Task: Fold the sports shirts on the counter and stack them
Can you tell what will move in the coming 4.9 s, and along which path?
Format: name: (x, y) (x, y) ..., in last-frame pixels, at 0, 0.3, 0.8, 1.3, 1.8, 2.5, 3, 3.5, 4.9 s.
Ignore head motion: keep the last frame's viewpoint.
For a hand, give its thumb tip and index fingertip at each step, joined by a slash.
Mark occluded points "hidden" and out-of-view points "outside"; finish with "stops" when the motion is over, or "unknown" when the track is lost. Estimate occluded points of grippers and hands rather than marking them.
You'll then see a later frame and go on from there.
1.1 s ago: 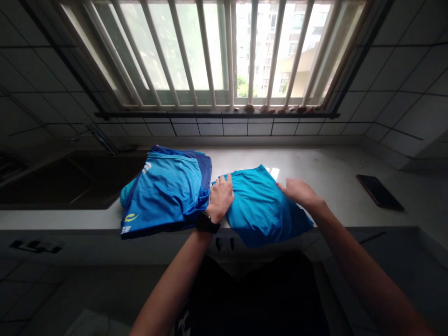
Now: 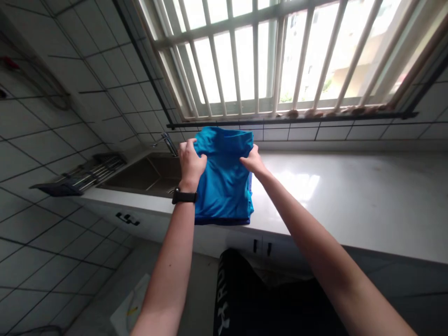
turquoise sports shirt: (223, 175) (217, 185) (218, 185) (220, 186) (248, 190) (356, 200) (394, 201) (402, 200) (408, 197)
stack of folded blue and purple shirts: (223, 219) (223, 219) (223, 219) (225, 192) (253, 196) (352, 208) (387, 209) (394, 208) (397, 206)
left hand: (204, 158)/(200, 143) (217, 180)/(216, 173) (212, 176)/(204, 168) (213, 177)/(205, 171) (245, 179)/(234, 171) (328, 192)/(325, 180) (363, 191)/(358, 179) (385, 198)/(367, 181) (295, 181)/(298, 180)
right hand: (239, 159)/(242, 144) (219, 187)/(219, 177) (219, 187)/(220, 177) (222, 188)/(222, 179) (257, 193)/(254, 182) (329, 188)/(324, 179) (363, 188)/(356, 179) (382, 189)/(367, 181) (391, 182)/(403, 181)

